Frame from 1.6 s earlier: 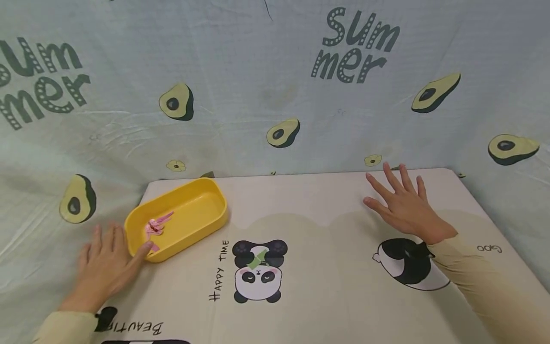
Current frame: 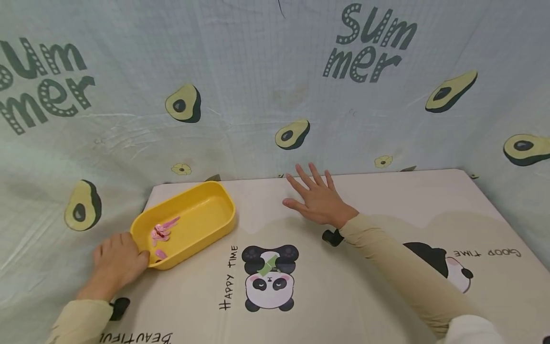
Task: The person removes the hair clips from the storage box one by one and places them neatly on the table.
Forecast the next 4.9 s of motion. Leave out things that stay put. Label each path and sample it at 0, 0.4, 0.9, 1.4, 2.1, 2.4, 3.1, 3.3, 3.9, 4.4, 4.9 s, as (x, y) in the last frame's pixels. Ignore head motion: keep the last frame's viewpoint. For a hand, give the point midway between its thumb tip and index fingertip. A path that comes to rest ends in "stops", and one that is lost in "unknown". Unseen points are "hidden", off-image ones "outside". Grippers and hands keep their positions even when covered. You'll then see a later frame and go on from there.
yellow plastic storage box: (183, 225) (187, 225) (193, 226) (201, 228) (205, 229) (205, 229) (211, 232) (215, 232) (227, 232) (236, 232) (245, 232)
left hand: (130, 249) (134, 248) (140, 248) (147, 247) (151, 245) (152, 245) (159, 244) (163, 243) (176, 241) (185, 240) (194, 240)

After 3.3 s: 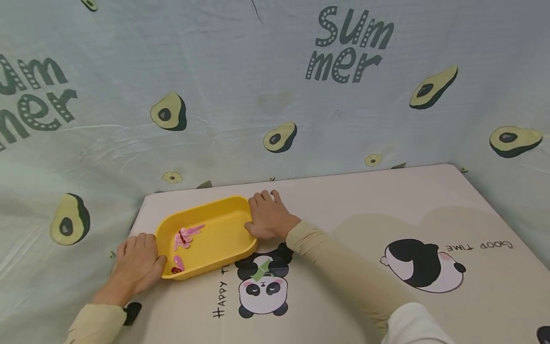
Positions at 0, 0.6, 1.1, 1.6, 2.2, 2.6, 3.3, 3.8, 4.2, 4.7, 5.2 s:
yellow plastic storage box: (206, 238) (219, 237) (227, 238) (236, 237) (248, 239) (254, 239) (267, 243) (276, 245) (283, 247) (292, 251) (303, 255)
left hand: (154, 251) (166, 249) (176, 248) (185, 247) (197, 247) (203, 246) (215, 248) (223, 249) (229, 251) (237, 255) (245, 259)
right hand: (248, 212) (260, 214) (268, 215) (277, 217) (289, 220) (297, 221) (309, 226) (319, 228) (326, 232) (337, 237) (348, 243)

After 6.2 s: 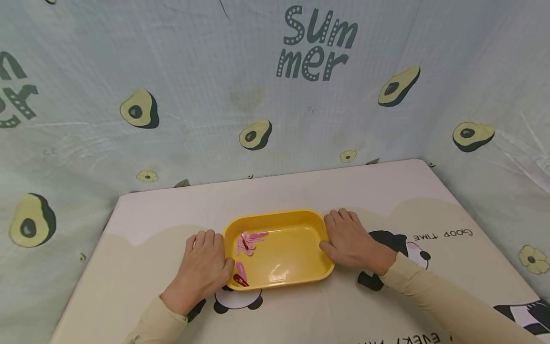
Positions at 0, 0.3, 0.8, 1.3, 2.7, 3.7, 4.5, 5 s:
right hand: (324, 236) (322, 223) (294, 208) (272, 203) (238, 244) (237, 257) (234, 266) (234, 268)

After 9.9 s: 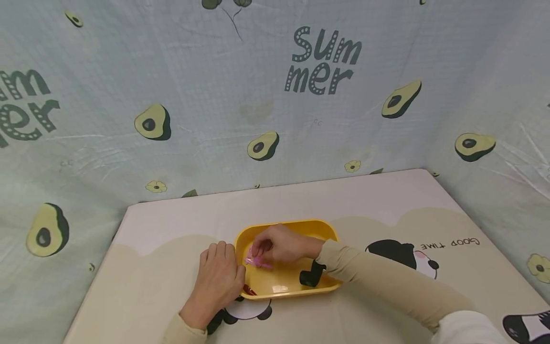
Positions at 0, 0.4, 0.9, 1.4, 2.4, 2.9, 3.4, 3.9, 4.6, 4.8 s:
pink hair clip: (262, 263) (269, 255) (279, 246) (289, 235) (313, 220) (328, 213) (335, 211) (347, 208) (354, 215) (353, 217)
right hand: (253, 260) (261, 252) (271, 241) (280, 231) (307, 215) (321, 207) (330, 206) (343, 204) (349, 210) (348, 212)

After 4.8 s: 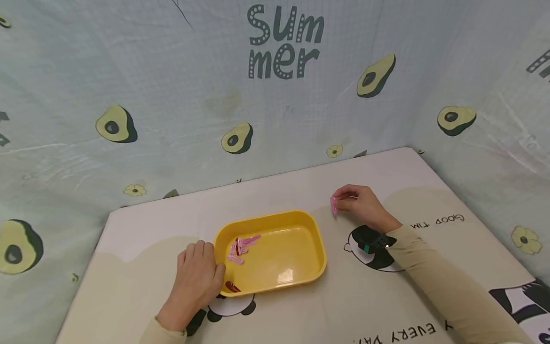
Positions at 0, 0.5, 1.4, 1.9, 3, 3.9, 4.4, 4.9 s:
right hand: (330, 201) (331, 204) (330, 207) (328, 208) (331, 199) (300, 191) (275, 197) (255, 206)

